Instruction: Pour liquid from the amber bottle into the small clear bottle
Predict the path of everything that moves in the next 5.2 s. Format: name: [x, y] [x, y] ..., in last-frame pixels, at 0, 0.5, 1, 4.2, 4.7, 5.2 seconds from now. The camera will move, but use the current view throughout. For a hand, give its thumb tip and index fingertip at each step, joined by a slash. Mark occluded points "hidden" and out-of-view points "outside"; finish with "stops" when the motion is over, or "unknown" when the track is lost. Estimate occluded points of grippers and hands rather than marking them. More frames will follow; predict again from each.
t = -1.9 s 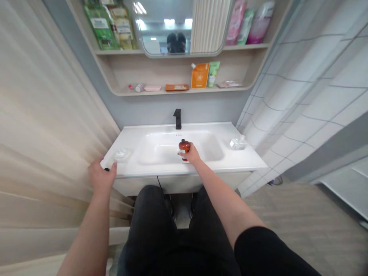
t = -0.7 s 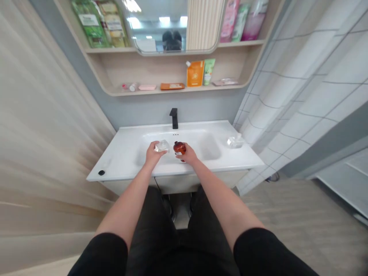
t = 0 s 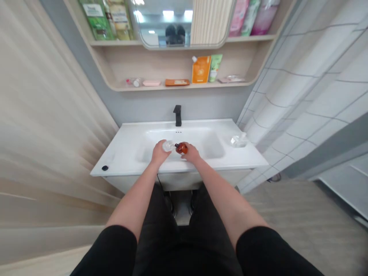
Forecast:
left hand: [170, 151]/[166, 141] [168, 152]/[170, 141] [167, 152]/[171, 139] [165, 152]/[172, 139] stops

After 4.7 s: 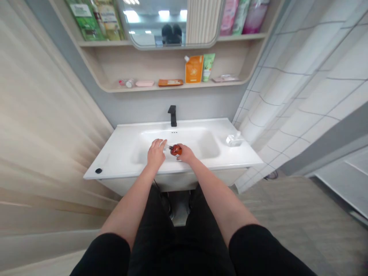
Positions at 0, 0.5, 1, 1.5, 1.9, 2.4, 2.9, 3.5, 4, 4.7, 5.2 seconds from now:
small clear bottle: [166, 146] [167, 145] [168, 143] [169, 141] [171, 140] [172, 138] hidden hidden hidden [180, 125] [180, 126]
left hand: [160, 152]/[167, 140] [161, 150]/[168, 139] [162, 147]/[170, 137] [163, 144]/[173, 135] [165, 142]/[174, 134] [167, 140]/[177, 133] [169, 138]/[181, 132] [174, 137]/[184, 133] [176, 137]/[186, 134] [179, 138]/[188, 135] [180, 139]/[188, 137]
right hand: [178, 159]/[176, 146] [177, 158]/[176, 146] [177, 157]/[176, 144] [176, 156]/[177, 142] [176, 155]/[177, 142] [175, 155]/[178, 142] stops

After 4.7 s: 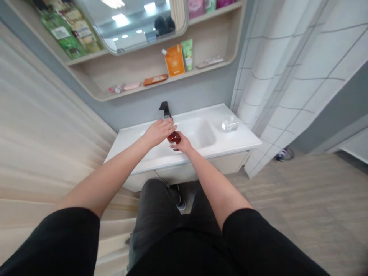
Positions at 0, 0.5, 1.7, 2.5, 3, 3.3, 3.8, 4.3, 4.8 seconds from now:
amber bottle with white label: [174, 139] [175, 139] [174, 140] [174, 140] [175, 140] [199, 132] [242, 131] stops
small clear bottle: [167, 120] [167, 120] [167, 121] [160, 131] [149, 146] [150, 147] [152, 148] [153, 148] [158, 148]
left hand: [169, 132]/[177, 128] [170, 133]/[178, 130] [170, 134]/[177, 131] [160, 137]/[159, 126] [154, 149]/[148, 146] [155, 150]/[149, 146] [156, 151]/[150, 147] [157, 151]/[152, 144] [160, 153]/[157, 143]
right hand: [170, 147]/[173, 133] [170, 147]/[173, 133] [170, 148]/[173, 134] [169, 148]/[173, 134] [170, 146]/[175, 133] [192, 136]/[200, 125] [232, 132]/[245, 123] [213, 137]/[216, 133] [161, 156]/[161, 142]

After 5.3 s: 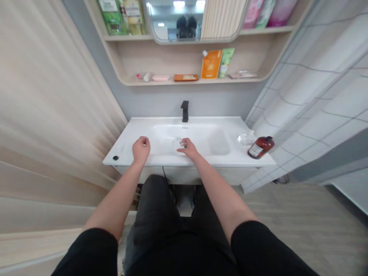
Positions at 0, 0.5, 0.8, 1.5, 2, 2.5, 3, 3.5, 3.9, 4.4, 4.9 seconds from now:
white pump top: [121, 150] [136, 142] [145, 137] [171, 138] [173, 143] [173, 141] stops
left hand: [148, 140]/[149, 138] [121, 152]/[118, 151] [146, 140]/[144, 138] [173, 140]/[174, 136] [177, 142]/[176, 138] stops

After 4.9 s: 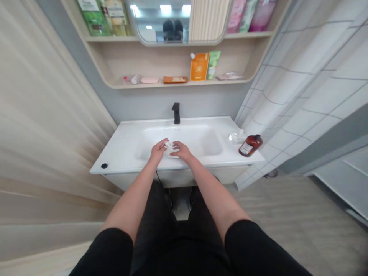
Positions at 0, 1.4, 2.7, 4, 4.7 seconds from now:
small clear bottle: [173, 148] [171, 148] [121, 136] stops
small clear bottle: [236, 138] [236, 138] [236, 138] [232, 135] [175, 151]
white pump top: [167, 144] [164, 144] hidden [117, 134] [117, 134]
white pump top: [241, 132] [241, 132] [241, 132] hidden [175, 143]
left hand: [169, 146]/[168, 139] [169, 146]/[166, 140] [127, 138]/[112, 128] [165, 155]/[163, 158] [179, 157]/[176, 146]
right hand: [169, 155]/[172, 144] [170, 156]/[171, 144] [171, 149]/[171, 144] [216, 120]/[225, 124] [176, 147]/[175, 143]

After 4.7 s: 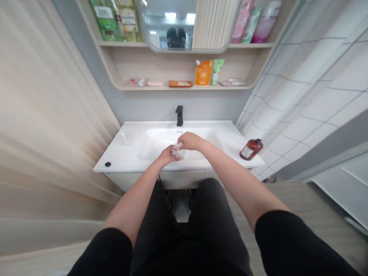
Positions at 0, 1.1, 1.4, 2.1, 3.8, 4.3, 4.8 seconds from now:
white pump top: [179, 145] [177, 148] [178, 146] [177, 147] [154, 140] [116, 149] [116, 148]
left hand: [181, 159]/[179, 148] [181, 157]/[179, 147] [181, 154]/[176, 147] [181, 156]/[177, 146] [160, 141]/[154, 138] [122, 151]/[117, 150] [120, 149]/[116, 146]
right hand: [179, 149]/[179, 144] [176, 160]/[176, 149] stops

